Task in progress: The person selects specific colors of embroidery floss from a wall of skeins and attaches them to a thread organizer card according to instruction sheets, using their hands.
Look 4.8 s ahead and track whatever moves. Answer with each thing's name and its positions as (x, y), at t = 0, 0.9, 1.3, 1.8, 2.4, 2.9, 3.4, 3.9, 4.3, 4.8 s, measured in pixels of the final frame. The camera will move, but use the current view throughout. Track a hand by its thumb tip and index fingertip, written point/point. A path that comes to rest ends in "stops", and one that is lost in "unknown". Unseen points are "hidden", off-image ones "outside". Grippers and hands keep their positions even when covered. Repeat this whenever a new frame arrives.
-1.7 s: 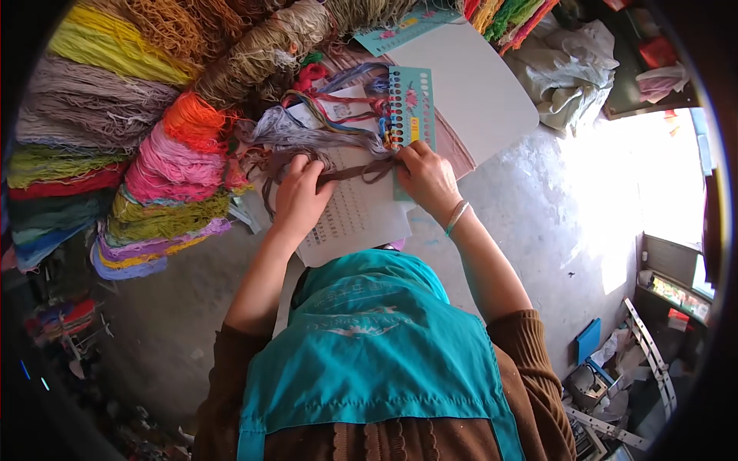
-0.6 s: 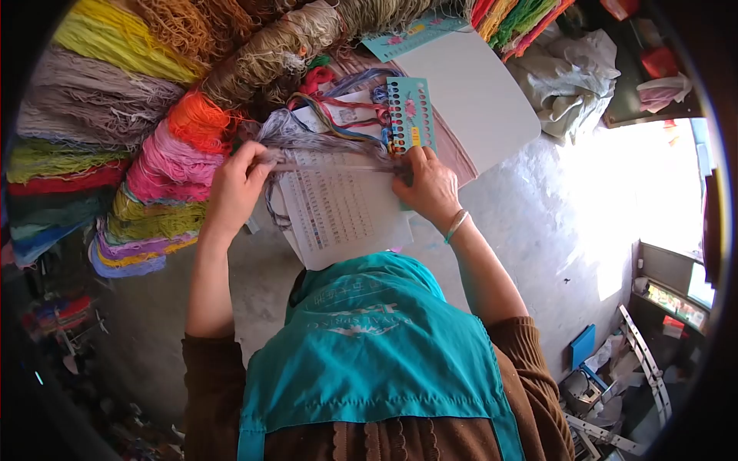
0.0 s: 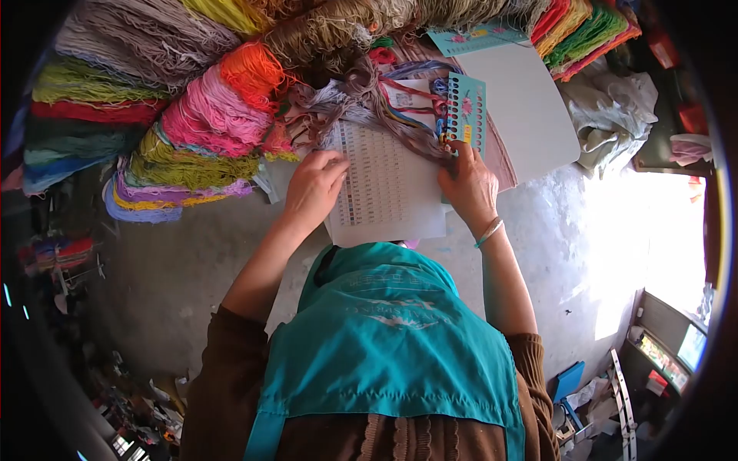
teal thread organizer card with floss: (466, 129) (463, 133) (464, 134) (462, 138) (463, 156) (464, 154) (465, 152) (462, 152) (459, 153) (426, 150)
left hand: (339, 177)/(347, 163) (344, 194)/(351, 176) (343, 194)/(351, 177) (342, 195)/(348, 178) (332, 197)/(340, 180) (332, 197)/(340, 179) (332, 195)/(341, 179) (330, 194)/(340, 178) (330, 195)/(340, 178) (157, 107)/(150, 74)
right hand: (446, 172)/(453, 147) (444, 168)/(453, 153) (443, 167)/(452, 152) (442, 164)/(451, 155) (440, 169)/(448, 165) unknown

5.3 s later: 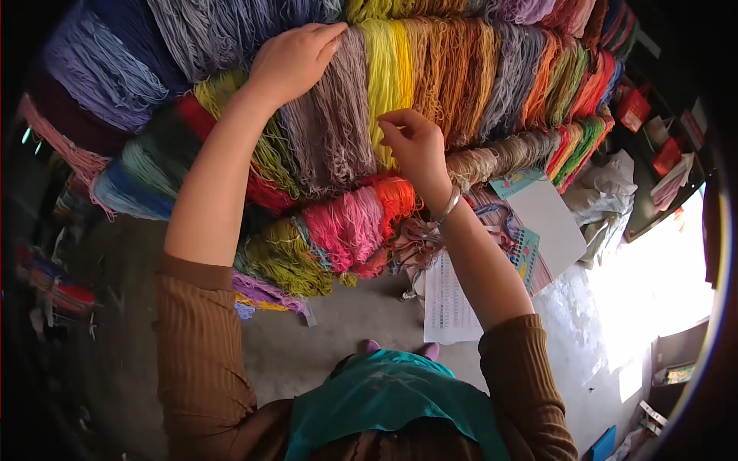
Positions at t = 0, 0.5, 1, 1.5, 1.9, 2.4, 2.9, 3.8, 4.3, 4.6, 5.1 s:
mauve-grey floss strands: hidden (365, 109) (366, 112) (367, 108) (367, 94) (379, 102) (467, 277) (439, 163) (380, 108) (376, 108) (378, 101)
right hand: (384, 126)/(383, 124) (369, 103)/(366, 106) (377, 104)/(373, 108) (371, 106)/(370, 105) (363, 96)/(363, 98) (388, 106)/(380, 106) (504, 317)/(500, 319) (360, 110)/(370, 106) (381, 111)/(382, 110) (379, 108)/(382, 109) (380, 105)/(382, 108)

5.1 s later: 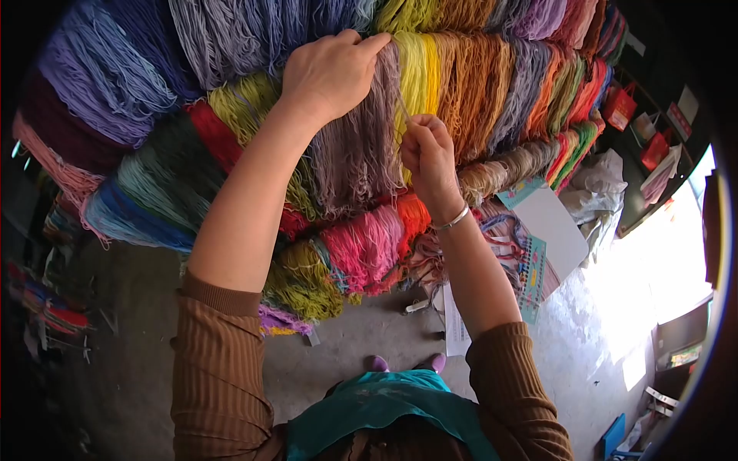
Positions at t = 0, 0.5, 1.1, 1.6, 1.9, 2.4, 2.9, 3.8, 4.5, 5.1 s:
mauve-grey floss strands: (408, 118) (428, 117) (540, 330) (501, 210) (471, 176) (454, 135) (469, 175) (473, 179) (530, 306) (523, 175)
right hand: (411, 122)/(412, 124) (424, 121)/(426, 127) (578, 368)/(577, 372) (438, 153)/(435, 146) (397, 119)/(398, 120) (417, 125)/(414, 128) (411, 119)/(412, 118) (419, 114)/(421, 117) (584, 329)/(580, 332) (499, 160)/(490, 152)

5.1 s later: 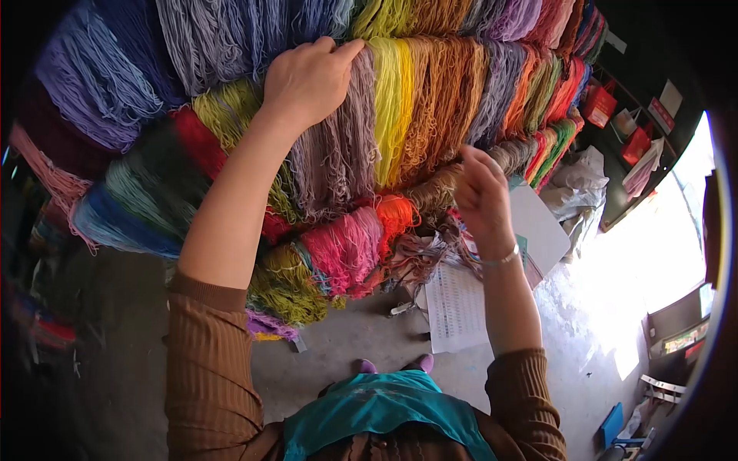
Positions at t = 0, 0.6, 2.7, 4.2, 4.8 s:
mauve-grey floss strands: (496, 171) (446, 169) (445, 170) (447, 148) (446, 147)
right hand: (471, 157)/(463, 149) (391, 125)/(392, 128) (394, 125)/(393, 128) (415, 138)/(413, 137) (420, 141)/(410, 138)

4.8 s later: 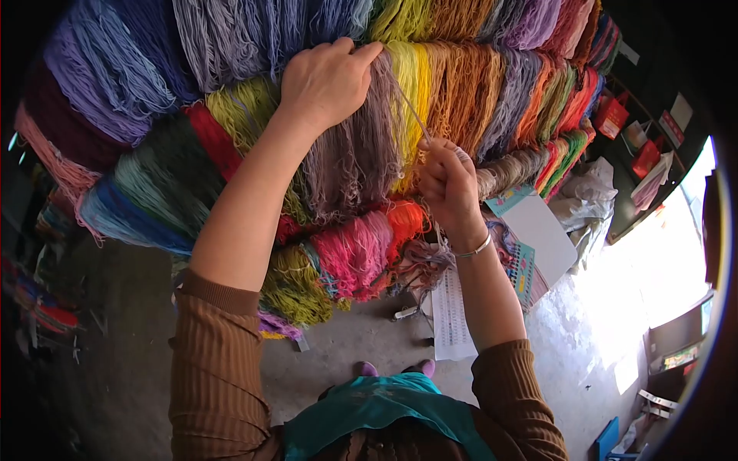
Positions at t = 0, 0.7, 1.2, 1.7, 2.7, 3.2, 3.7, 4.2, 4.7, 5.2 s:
mauve-grey floss strands: (461, 156) (548, 355) (491, 177) (457, 180) (459, 227) (553, 361) (517, 257) (548, 267) (452, 141) (446, 136)
right hand: (435, 148)/(425, 145) (586, 384)/(583, 393) (441, 156)/(441, 147) (392, 134)/(394, 133) (475, 213)/(464, 215) (604, 348)/(600, 363) (533, 233)/(536, 235) (575, 222)/(570, 235) (401, 129)/(405, 119) (406, 126)/(407, 131)

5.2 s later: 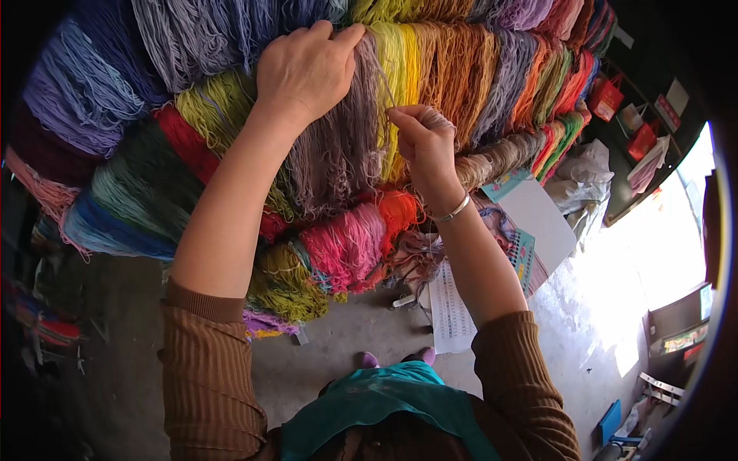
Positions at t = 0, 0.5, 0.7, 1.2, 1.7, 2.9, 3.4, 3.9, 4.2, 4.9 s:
mauve-grey floss strands: (439, 122) (458, 233) (487, 280) (572, 394) (573, 357) (605, 336) (601, 343) (609, 352) (606, 366) (592, 339)
left hand: (347, 47)/(358, 27) (347, 49)/(358, 29) (347, 45)/(360, 25) (336, 43)/(348, 24) (385, 168)/(386, 150) (555, 331)/(549, 333) (569, 329)/(573, 315) (595, 351)/(590, 354) (627, 343)/(620, 349) (654, 308)/(648, 315)
right hand: (394, 113)/(396, 118) (484, 203)/(491, 206) (544, 289)/(550, 292) (641, 381)/(638, 386) (604, 348)/(603, 351) (657, 327)/(657, 325) (632, 343)/(631, 343) (622, 348)/(621, 347) (601, 368)/(605, 354) (529, 390)/(522, 398)

